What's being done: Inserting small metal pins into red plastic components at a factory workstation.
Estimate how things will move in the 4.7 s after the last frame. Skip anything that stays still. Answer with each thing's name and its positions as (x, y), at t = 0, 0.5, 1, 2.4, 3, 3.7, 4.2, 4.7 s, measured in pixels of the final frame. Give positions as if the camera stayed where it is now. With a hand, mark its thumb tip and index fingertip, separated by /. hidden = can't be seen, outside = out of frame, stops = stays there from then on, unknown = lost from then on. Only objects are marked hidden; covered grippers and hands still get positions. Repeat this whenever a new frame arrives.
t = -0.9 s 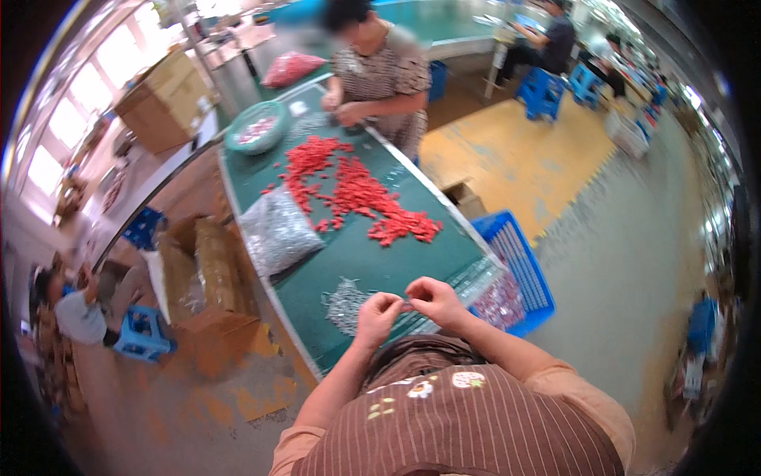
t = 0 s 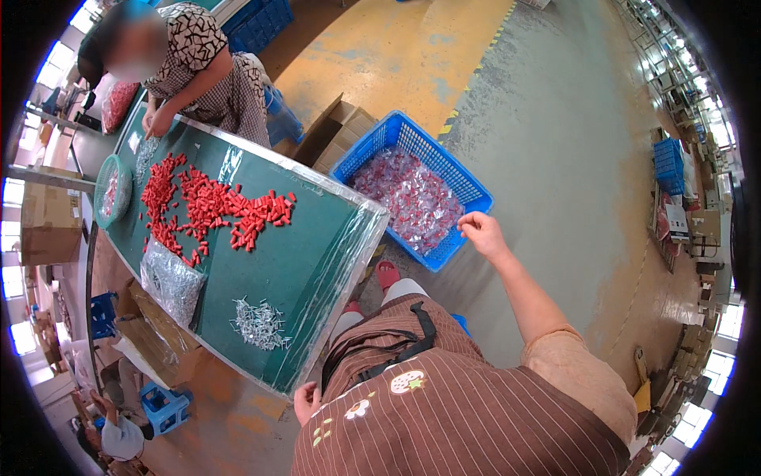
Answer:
left hand: (315, 390)/(313, 385) (305, 422)/(303, 418) (286, 475)/(283, 466) (272, 466)/(269, 453) (269, 465)/(265, 452) (242, 460)/(243, 451) (218, 469)/(225, 468) (183, 448)/(186, 443)
right hand: (464, 227)/(460, 225) (426, 340)/(425, 339) (294, 451)/(288, 445) (276, 463)/(271, 450) (275, 456)/(272, 443) (265, 443)/(263, 433) (281, 471)/(277, 468) outside

